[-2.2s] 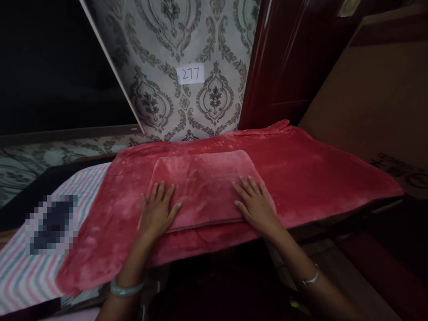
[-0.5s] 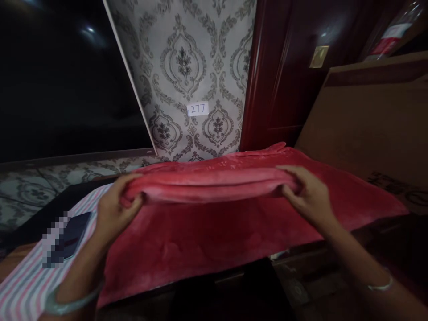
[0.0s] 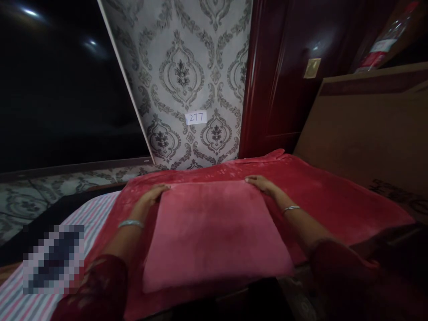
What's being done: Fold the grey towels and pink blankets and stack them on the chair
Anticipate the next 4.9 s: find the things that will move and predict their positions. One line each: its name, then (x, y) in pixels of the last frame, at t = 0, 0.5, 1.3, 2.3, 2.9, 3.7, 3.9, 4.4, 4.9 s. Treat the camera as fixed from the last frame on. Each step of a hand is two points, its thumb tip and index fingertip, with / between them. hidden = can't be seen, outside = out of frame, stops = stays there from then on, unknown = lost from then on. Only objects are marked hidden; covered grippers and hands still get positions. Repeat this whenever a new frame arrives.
small folded pink blanket: (214, 232) (216, 233) (212, 219) (207, 220) (211, 216) (207, 218) (207, 218) (207, 210) (233, 223)
left hand: (173, 182)/(168, 185) (179, 189)/(175, 191) (187, 178)/(184, 176) (181, 188)/(178, 187) (206, 224)/(206, 209) (165, 215)/(164, 213) (169, 215)/(166, 215) (168, 200)/(163, 187) (180, 195)/(185, 199)
right hand: (244, 177)/(243, 180) (242, 185)/(242, 188) (231, 175)/(232, 171) (226, 183)/(227, 179) (219, 218)/(217, 205) (252, 202)/(252, 194) (250, 197)/(246, 192) (250, 185)/(252, 172) (265, 230)/(270, 216)

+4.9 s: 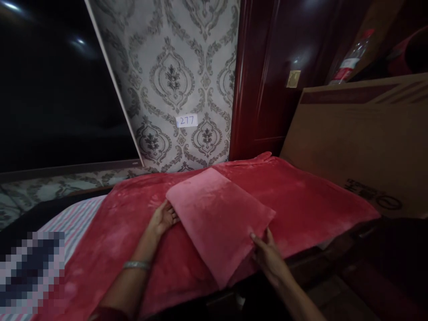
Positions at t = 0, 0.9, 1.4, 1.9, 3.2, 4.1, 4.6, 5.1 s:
small folded pink blanket: (221, 221) (221, 219) (214, 219) (208, 227) outside hidden hidden hidden
left hand: (169, 195)/(174, 199) (193, 214)/(186, 206) unknown
right hand: (250, 227)/(256, 214) (234, 183)/(233, 187) (242, 184)/(237, 184) (234, 200)/(239, 187) unknown

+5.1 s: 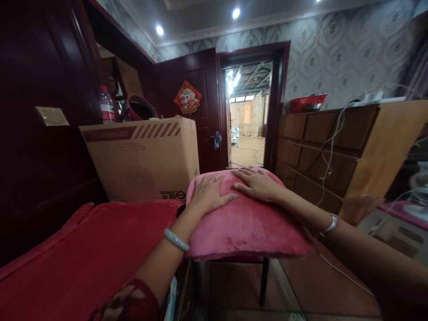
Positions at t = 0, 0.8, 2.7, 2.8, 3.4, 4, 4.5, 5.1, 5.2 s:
right hand: (230, 184)/(226, 171) (248, 174)/(243, 168) unknown

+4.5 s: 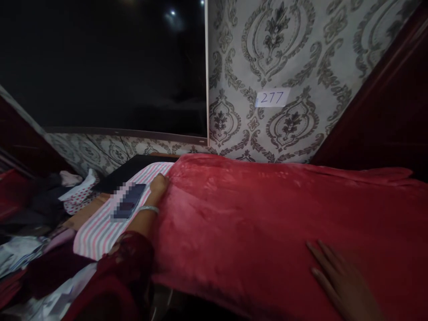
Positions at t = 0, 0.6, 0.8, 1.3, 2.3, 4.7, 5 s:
left hand: (167, 177)/(163, 180) (160, 189)/(156, 190) (159, 196)/(154, 197) (158, 200)/(153, 197) (212, 218)/(211, 200) unknown
right hand: (314, 270)/(308, 246) (311, 264)/(305, 243) (311, 263)/(305, 242) (314, 262)/(307, 241) (276, 209)/(268, 210) (375, 238)/(369, 224) (369, 212)/(358, 203)

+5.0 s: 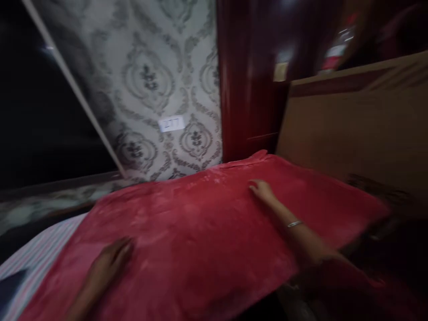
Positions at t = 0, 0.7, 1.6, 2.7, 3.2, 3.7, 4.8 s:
large reddish-pink fleece blanket: (214, 227) (200, 228) (194, 227) (193, 228) (189, 231) (197, 228) (189, 228)
left hand: (124, 246)/(129, 243) (144, 220)/(142, 222) (133, 216)/(131, 220) (133, 224)/(130, 227) (135, 231)/(132, 231) (93, 235)/(91, 233) (89, 225)/(93, 221)
right hand: (251, 186)/(246, 183) (217, 198)/(217, 196) (219, 189)/(220, 191) (218, 193)/(219, 193) (221, 194)/(223, 193) unknown

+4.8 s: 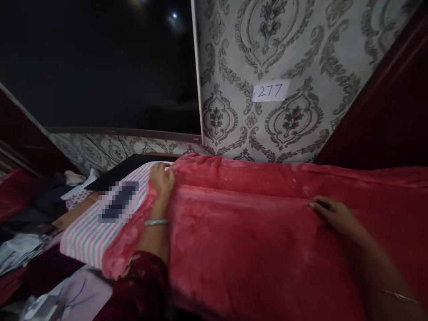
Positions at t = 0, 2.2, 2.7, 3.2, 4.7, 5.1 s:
large reddish-pink fleece blanket: (278, 232) (264, 214) (272, 217) (265, 220) (285, 194) (280, 230)
right hand: (309, 204)/(311, 207) (370, 202)/(358, 200) (394, 213)/(383, 214) (418, 221)/(404, 220) unknown

